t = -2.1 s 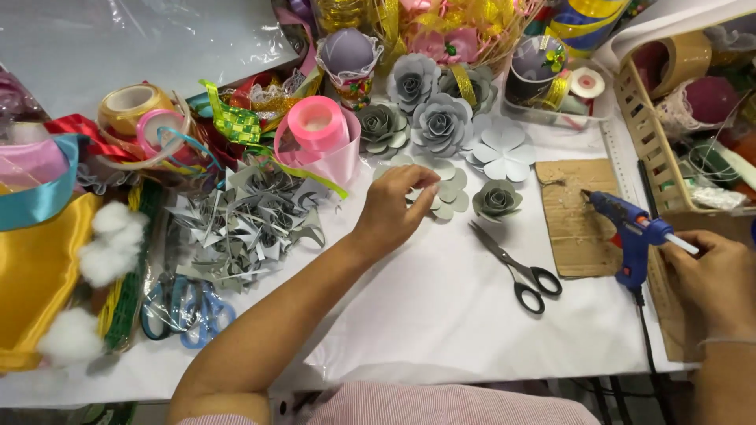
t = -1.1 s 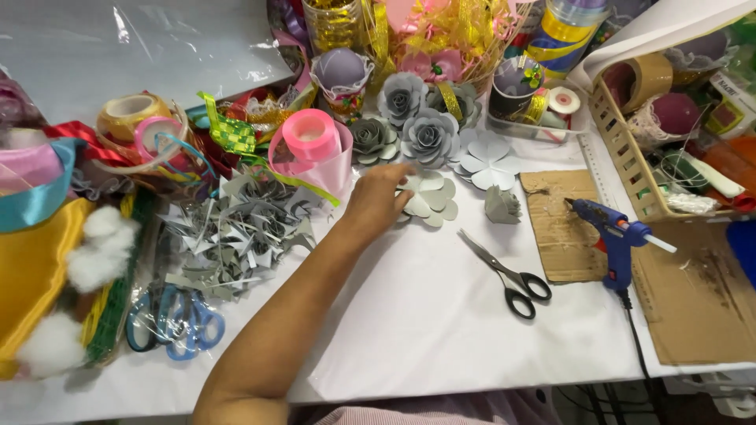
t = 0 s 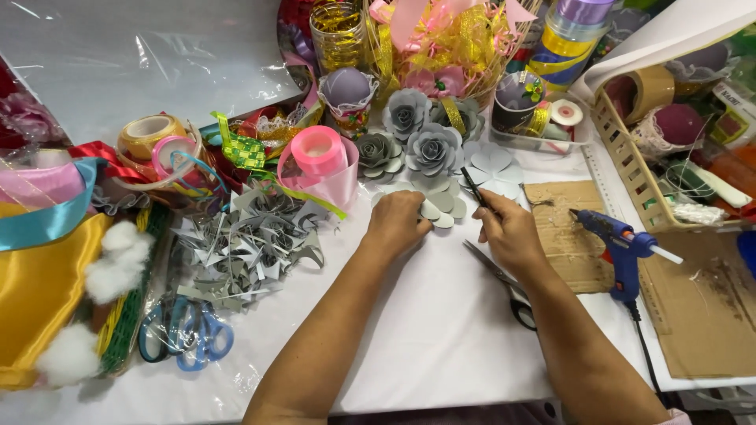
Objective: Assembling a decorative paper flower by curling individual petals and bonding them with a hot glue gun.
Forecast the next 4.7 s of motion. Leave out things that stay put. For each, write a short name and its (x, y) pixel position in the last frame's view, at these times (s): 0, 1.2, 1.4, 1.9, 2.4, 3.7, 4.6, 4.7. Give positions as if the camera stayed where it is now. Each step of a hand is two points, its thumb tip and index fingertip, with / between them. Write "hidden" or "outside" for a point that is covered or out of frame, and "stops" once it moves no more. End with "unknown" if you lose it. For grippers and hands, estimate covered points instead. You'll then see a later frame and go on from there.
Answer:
black pencil: (483, 203) (484, 228) (474, 245) (455, 247) (433, 214) (538, 184) (454, 246) (450, 241)
gray six-petal paper cutout: (432, 203) (410, 205) (422, 212) (424, 226) (418, 217) (424, 242) (432, 253) (430, 252)
left hand: (427, 220)/(423, 203) (397, 199)/(393, 199) (404, 208)/(403, 206) (425, 233)/(404, 203) (426, 224)/(398, 208) (421, 244)/(399, 204) (440, 256)/(412, 199) (438, 243)/(405, 194)
right hand: (483, 210)/(477, 196) (483, 213)/(461, 192) (470, 235)/(453, 201) (457, 244)/(438, 231) (455, 229)/(437, 208) (529, 190)/(521, 164) (465, 255)/(442, 240) (464, 248)/(439, 229)

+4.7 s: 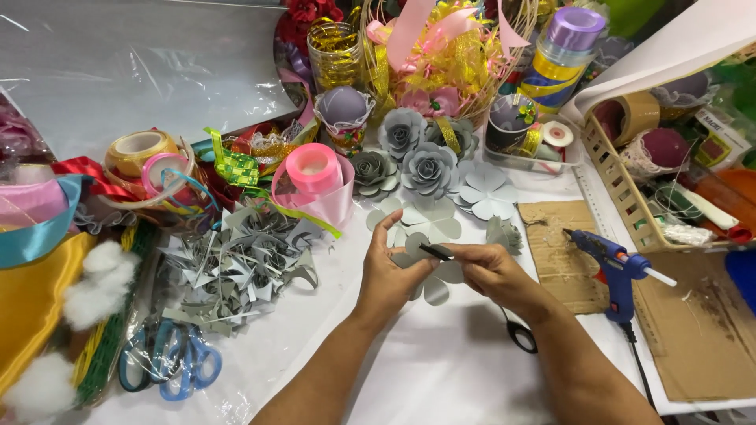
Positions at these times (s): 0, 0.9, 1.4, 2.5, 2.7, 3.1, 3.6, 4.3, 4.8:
black pencil: (446, 256) (445, 272) (435, 252) (451, 251) (438, 255) (501, 209) (451, 269) (524, 203) (466, 218)
gray six-petal paper cutout: (428, 268) (428, 286) (424, 261) (424, 255) (425, 259) (422, 263) (431, 275) (412, 250) (395, 221)
left hand: (437, 260)/(402, 210) (438, 294)/(407, 214) (424, 259)/(385, 206) (424, 261)/(392, 207) (424, 265)/(395, 209) (418, 271)/(392, 210) (433, 275)/(406, 210) (401, 247)/(369, 205) (380, 225)/(380, 212)
right hand: (461, 263)/(436, 244) (460, 274)/(436, 264) (452, 261)/(433, 248) (460, 258)/(439, 239) (459, 265)/(439, 253) (506, 219)/(497, 193) (463, 273)/(438, 260) (531, 208)/(526, 181) (465, 246)/(471, 206)

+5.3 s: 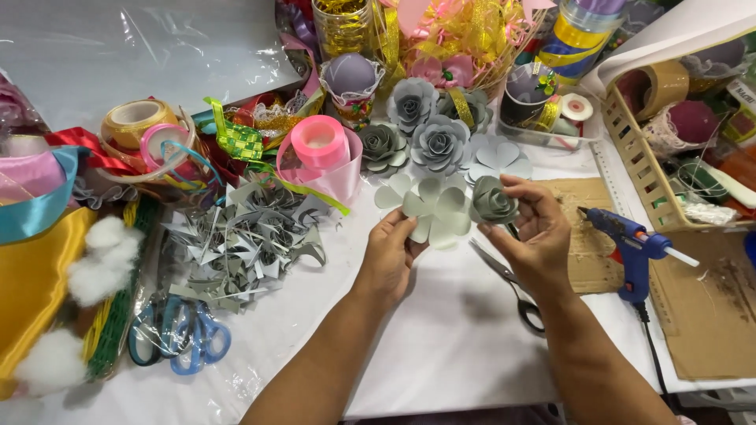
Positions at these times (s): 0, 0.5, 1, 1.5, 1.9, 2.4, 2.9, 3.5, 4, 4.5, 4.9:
small gray paper rose: (493, 202) (463, 219) (454, 225) (452, 227) (455, 226) (454, 227) (453, 227) (452, 226) (446, 225) (440, 220) (424, 209)
left hand: (415, 217)/(420, 201) (413, 217)/(438, 207) (463, 236)/(451, 203) (464, 240)/(445, 193) (464, 249)/(441, 191) (465, 253)/(444, 195) (466, 252)/(440, 189) (457, 244)/(433, 186) (450, 232)/(448, 209) (444, 225)/(444, 204) (422, 211)/(424, 192)
right hand: (476, 227)/(504, 194) (448, 242)/(480, 216) (445, 251)/(468, 222) (450, 255)/(465, 232) (455, 251)/(470, 236) (458, 249)/(471, 238) (457, 250)/(470, 238) (447, 256)/(474, 225) (465, 261)/(502, 213) (464, 256)/(499, 206) (454, 262)/(487, 213)

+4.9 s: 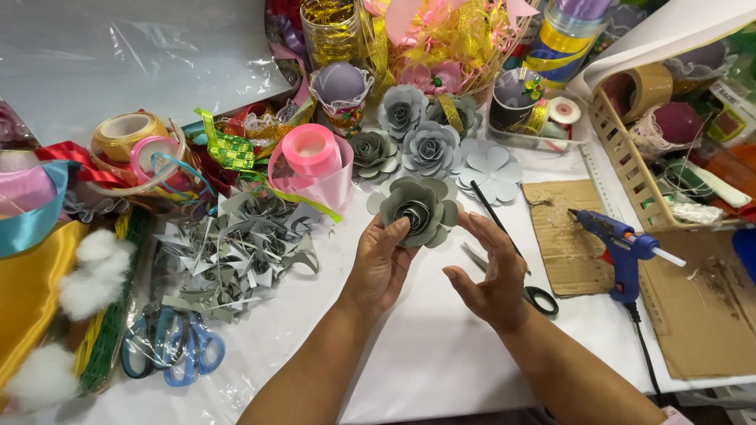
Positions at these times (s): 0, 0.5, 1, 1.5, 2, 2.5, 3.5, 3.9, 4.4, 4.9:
small gray paper rose: (413, 214) (409, 211) (427, 223) (431, 235) (447, 233) (447, 232) (434, 235) stops
gray six-petal paper cutout: (417, 210) (414, 209) (427, 219) (429, 242) (435, 240) (436, 241) (427, 238) (428, 237) stops
left hand: (411, 216)/(413, 197) (405, 213)/(407, 195) (429, 226)/(424, 207) (446, 245)/(431, 209) (402, 227)/(410, 210) (404, 226)/(411, 210) (406, 220)/(406, 207) (404, 213)/(433, 208) (403, 215)/(436, 211) (407, 216)/(431, 207)
right hand: (444, 266)/(476, 217) (446, 255)/(475, 212) (454, 245)/(464, 221) (443, 257)/(440, 234) (449, 249)/(450, 226) (448, 244)/(450, 222) (439, 248)/(438, 227) stops

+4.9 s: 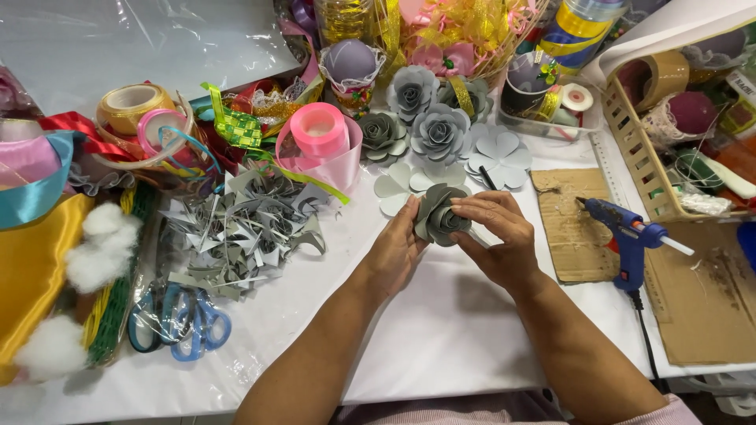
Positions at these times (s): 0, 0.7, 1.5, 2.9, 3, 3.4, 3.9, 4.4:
small gray paper rose: (446, 216) (452, 206) (446, 216) (480, 209) (484, 208) (470, 209) (454, 241) (452, 247)
gray six-petal paper cutout: (438, 215) (443, 206) (438, 216) (406, 198) (411, 202) (431, 219) (398, 190) (397, 188)
left hand: (417, 198)/(441, 191) (432, 228)/(435, 179) (423, 215)/(432, 191) (390, 197)/(384, 179) (394, 199)/(389, 180) (412, 217)/(413, 195) (379, 196)/(375, 178) (379, 190)/(381, 180)
right hand: (450, 231)/(452, 210) (458, 227)/(465, 204) (450, 233)/(459, 209) (501, 204)/(487, 195) (504, 199)/(488, 192) (481, 214)/(492, 187) (451, 252)/(452, 224) (624, 282)/(639, 277)

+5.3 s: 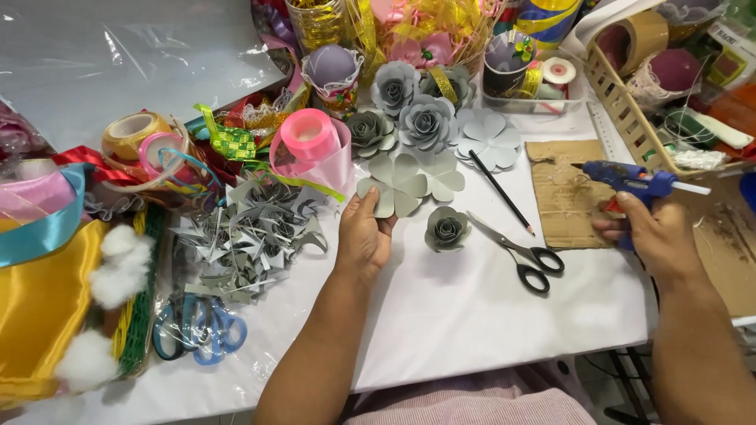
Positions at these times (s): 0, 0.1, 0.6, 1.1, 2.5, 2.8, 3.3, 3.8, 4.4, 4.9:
blue hot glue gun: (635, 185) (642, 184) (517, 205) (481, 214) (485, 221) (490, 218) (534, 209) (633, 195) (624, 201) (624, 201)
small gray paper rose: (446, 229) (446, 229) (446, 229) (446, 229) (446, 229) (446, 229) (446, 229) (446, 229) (446, 229) (456, 212)
gray six-petal paper cutout: (393, 185) (394, 185) (400, 186) (408, 190) (414, 195) (417, 193) (405, 187) (387, 181) stops
left hand: (375, 189)/(373, 186) (375, 189)/(375, 185) (380, 184)/(386, 168) (386, 187)/(395, 167) (391, 188)/(402, 165) (390, 189)/(402, 167) (379, 185)/(395, 170) (365, 184)/(367, 176) (358, 187)/(362, 177) (359, 189)/(361, 176)
right hand: (619, 194)/(605, 206) (628, 193)/(608, 206) (511, 227)/(503, 236) (478, 234)/(487, 269) (481, 239)/(496, 269) (482, 235)/(496, 265) (525, 231)/(529, 255) (618, 205)/(655, 195) (481, 258)/(435, 223) (465, 233)/(450, 191)

